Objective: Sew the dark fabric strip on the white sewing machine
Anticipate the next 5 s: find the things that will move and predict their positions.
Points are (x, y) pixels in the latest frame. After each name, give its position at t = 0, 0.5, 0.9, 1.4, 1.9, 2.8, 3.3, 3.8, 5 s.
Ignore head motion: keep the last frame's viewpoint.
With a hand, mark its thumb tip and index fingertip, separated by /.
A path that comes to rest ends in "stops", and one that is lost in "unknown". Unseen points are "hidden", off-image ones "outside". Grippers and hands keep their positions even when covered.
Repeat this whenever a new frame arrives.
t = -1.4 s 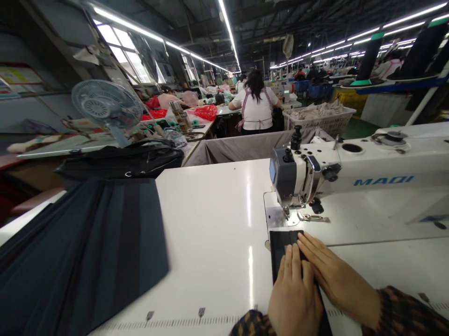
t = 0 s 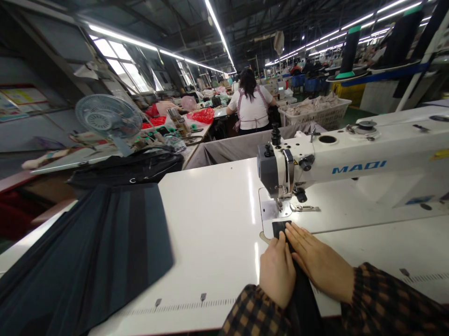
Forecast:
dark fabric strip: (300, 278) (298, 267) (296, 254) (297, 252) (297, 253) (302, 273) (306, 286) (307, 264) (293, 258)
left hand: (285, 249)/(285, 234) (284, 247)/(284, 228) (285, 234)/(284, 219) (284, 232)/(283, 216) (285, 243)/(285, 225) unknown
right hand: (296, 255)/(285, 234) (295, 247)/(281, 227) (292, 234)/(279, 219) (291, 231)/(280, 216) (296, 245)/(286, 227) unknown

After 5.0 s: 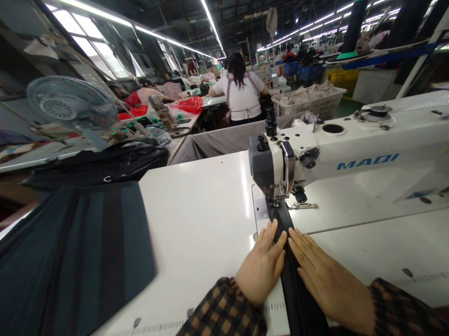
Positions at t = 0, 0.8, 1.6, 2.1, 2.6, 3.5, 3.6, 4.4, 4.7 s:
dark fabric strip: (290, 266) (294, 273) (291, 275) (287, 265) (285, 252) (282, 222) (281, 222) (281, 217) (281, 216)
left hand: (280, 253)/(289, 234) (280, 240)/(285, 219) (280, 237)/(285, 228) (278, 243)/(284, 224) (279, 244)/(283, 222) (278, 244)/(284, 224) (276, 243)/(285, 225) (280, 252)/(284, 237) (279, 244)/(285, 231)
right hand: (303, 271)/(288, 244) (296, 246)/(281, 224) (294, 254)/(284, 231) (291, 246)/(283, 223) (292, 247)/(281, 224) (294, 256)/(281, 228) (295, 255)/(281, 227) (296, 243)/(288, 242) (297, 244)/(288, 242)

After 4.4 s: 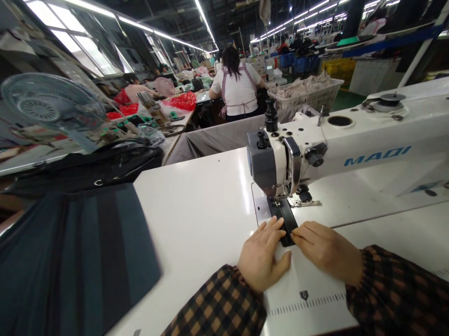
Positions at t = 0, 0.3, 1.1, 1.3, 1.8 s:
dark fabric strip: (284, 217) (284, 215) (284, 213) (281, 209) (277, 205)
left hand: (285, 253)/(288, 237) (283, 246)/(288, 231) (282, 235)/(288, 222) (281, 235)/(287, 227) (270, 223)/(278, 213)
right hand: (301, 242)/(292, 241) (302, 244)/(292, 242) (298, 240)/(290, 241) (293, 231)/(286, 232) (290, 220)/(284, 221)

